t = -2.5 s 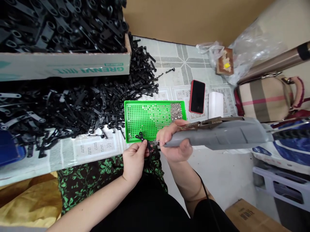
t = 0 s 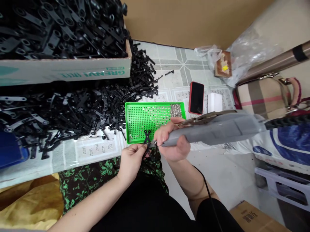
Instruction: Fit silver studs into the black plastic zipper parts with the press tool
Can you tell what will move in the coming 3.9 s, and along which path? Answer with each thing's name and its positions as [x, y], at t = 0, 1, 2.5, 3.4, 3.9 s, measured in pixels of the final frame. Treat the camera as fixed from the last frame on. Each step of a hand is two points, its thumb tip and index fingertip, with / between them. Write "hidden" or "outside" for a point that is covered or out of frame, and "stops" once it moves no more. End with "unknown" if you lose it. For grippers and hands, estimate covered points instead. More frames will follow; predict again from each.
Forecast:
grey electric press tool: [213, 130] [201, 137] [206, 146] [204, 135] [197, 145]
left hand: [147, 144]/[148, 153] [146, 145]/[148, 153] [151, 146]/[148, 145] [148, 145]/[148, 149] [148, 145]/[148, 151]
right hand: [184, 137]/[175, 120] [169, 144]/[162, 126] [174, 133]/[179, 121] [174, 141]/[168, 125] [164, 150]/[160, 129]

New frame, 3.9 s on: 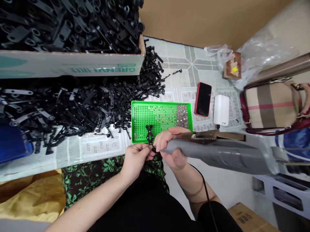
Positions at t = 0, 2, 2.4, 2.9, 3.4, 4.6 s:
grey electric press tool: [218, 153] [205, 140] stops
black plastic link assembly: hidden hidden [34, 173] [28, 170] [49, 164] [85, 162]
right hand: [176, 154]/[173, 132] [155, 165]/[162, 159] [49, 143]/[44, 143] [23, 175]/[32, 160] [39, 164]/[67, 156] [99, 141]/[91, 126]

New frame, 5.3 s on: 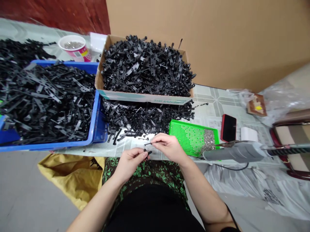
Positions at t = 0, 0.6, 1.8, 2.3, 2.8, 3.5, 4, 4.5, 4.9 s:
grey electric press tool: [236, 153] [236, 153] [236, 153] [236, 153] [236, 153] [235, 151] [240, 138] [237, 137] [264, 146]
black plastic link assembly: [147, 152] [148, 150] [153, 146] [155, 148] [159, 152] [179, 160] [184, 156] stops
black plastic link: hidden hidden [170, 91] [158, 140] [162, 142] hidden hidden hidden hidden
left hand: [149, 153]/[149, 158] [149, 153]/[147, 161] [158, 147]/[155, 142] [160, 148]/[158, 142] [163, 158]/[162, 152] [184, 157]/[180, 158] [190, 153]/[185, 155] [189, 153]/[184, 154] [187, 152]/[185, 157]
right hand: [152, 145]/[150, 145] [152, 146]/[150, 147] [168, 97]/[160, 87] [158, 141]/[153, 136] [158, 146]/[153, 140] [220, 161]/[223, 148] [231, 136]/[214, 124] [225, 137]/[215, 130] [243, 145]/[230, 135]

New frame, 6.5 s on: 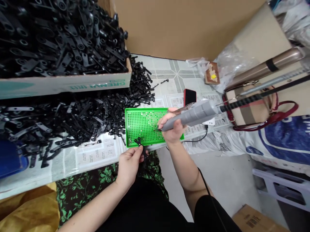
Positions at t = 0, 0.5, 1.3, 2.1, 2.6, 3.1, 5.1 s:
grey electric press tool: [191, 116] [191, 118] [193, 131] [197, 117] [199, 112] [191, 113] hidden
left hand: [146, 145]/[145, 150] [145, 144]/[145, 149] [144, 144]/[145, 154] [144, 144]/[143, 157] [145, 146]/[144, 152] [146, 148]/[145, 150] [144, 148]/[143, 155]
right hand: [179, 118]/[172, 110] [177, 121]/[172, 112] [184, 143]/[167, 126] unknown

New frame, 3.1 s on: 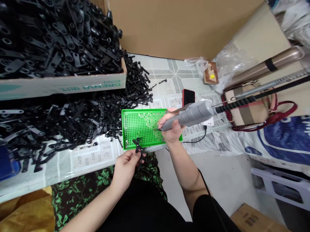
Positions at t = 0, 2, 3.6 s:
grey electric press tool: [189, 116] hidden [205, 127]
black plastic link assembly: [139, 149] [140, 148] [138, 141]

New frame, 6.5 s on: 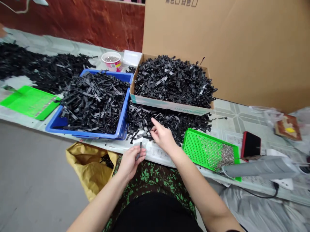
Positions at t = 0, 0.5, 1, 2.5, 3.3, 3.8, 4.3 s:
black plastic link assembly: [140, 149] [152, 147] [151, 151] [170, 148] [172, 148] [176, 152] [180, 153]
black plastic link: hidden hidden hidden [186, 86] [175, 140] [179, 148] [182, 150]
left hand: [143, 147]/[142, 148] [155, 149]/[153, 149] [155, 148]/[154, 151] [175, 150]/[171, 146] [177, 149]/[172, 144] [180, 157]/[176, 148] [184, 159]/[180, 150]
right hand: [151, 131]/[148, 122] [159, 158]/[155, 154] [160, 156]/[158, 150] [186, 88]/[186, 83] [175, 139]/[170, 136] [179, 141]/[174, 139] [181, 144]/[176, 141]

